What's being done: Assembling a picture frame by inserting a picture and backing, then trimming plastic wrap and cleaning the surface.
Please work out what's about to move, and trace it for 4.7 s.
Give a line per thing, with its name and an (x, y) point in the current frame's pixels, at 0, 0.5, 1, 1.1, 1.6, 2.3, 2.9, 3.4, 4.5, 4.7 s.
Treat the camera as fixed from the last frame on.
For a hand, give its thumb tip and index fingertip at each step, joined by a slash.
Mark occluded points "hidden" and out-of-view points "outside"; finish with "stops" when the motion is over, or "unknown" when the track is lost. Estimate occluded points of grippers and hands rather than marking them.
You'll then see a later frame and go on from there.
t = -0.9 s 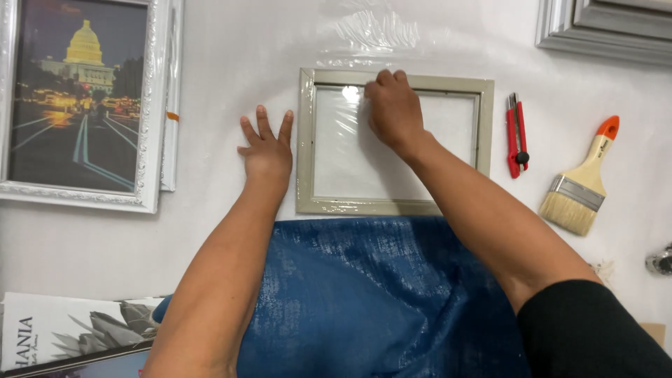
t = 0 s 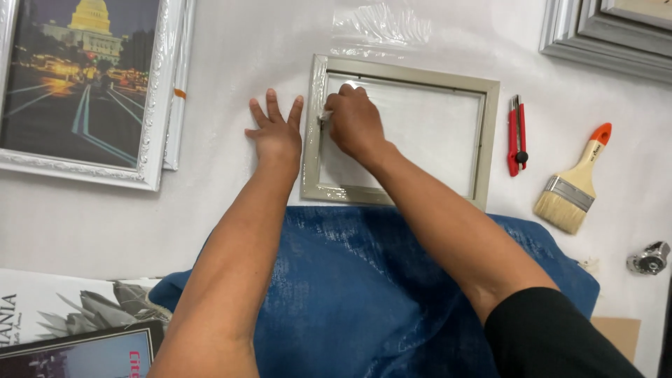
crumpled white tissue: (326, 118) (312, 162) (438, 163) (439, 162) (330, 148) (370, 181) (434, 166) (439, 165) (312, 120) (318, 137)
left hand: (277, 168)/(292, 95) (279, 146)/(292, 96) (267, 183)/(287, 97) (266, 186)/(288, 99) (271, 166)/(290, 96) (269, 179)/(289, 99) (267, 180)/(291, 100) (265, 181)/(289, 100) (271, 153)/(286, 102) (274, 147)/(288, 103)
right hand: (342, 113)/(332, 111) (323, 169)/(323, 162) (444, 173)/(450, 161) (444, 170)/(450, 158) (348, 147)/(342, 142) (382, 172)/(375, 169) (443, 157)/(434, 157) (450, 158)/(444, 157) (326, 119)/(319, 117) (335, 137)/(327, 138)

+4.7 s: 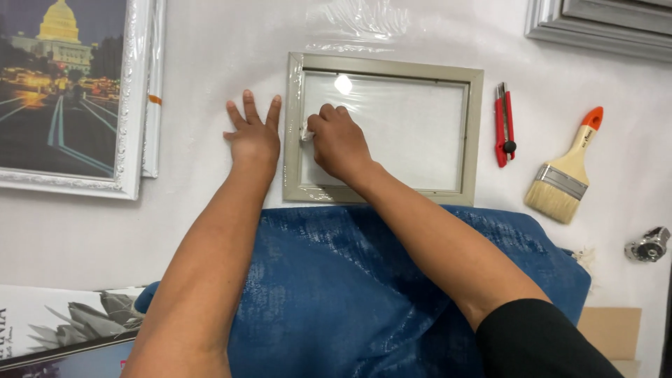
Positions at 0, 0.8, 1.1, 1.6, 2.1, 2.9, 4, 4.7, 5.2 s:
crumpled white tissue: (306, 131) (440, 151) (406, 134) (374, 171) (438, 158) (391, 137) (426, 185) (525, 139) (525, 139)
beige plastic-wrapped picture frame: (383, 131) (383, 131) (383, 131) (383, 131) (383, 131) (383, 131) (383, 131) (376, 137) (368, 140)
left hand: (262, 143)/(275, 97) (260, 162)/(279, 97) (265, 153)/(276, 97) (262, 164)/(273, 97) (255, 161)/(271, 99) (254, 164)/(272, 100) (254, 194)/(267, 104) (304, 89)/(300, 65) (314, 97)/(299, 56)
right hand: (323, 131)/(315, 131) (450, 154)/(447, 149) (416, 140)/(416, 135) (389, 170)/(385, 163) (442, 160)/(441, 153) (401, 144)/(398, 137) (438, 184)/(430, 181) (467, 104)/(464, 79) (426, 117)/(445, 80)

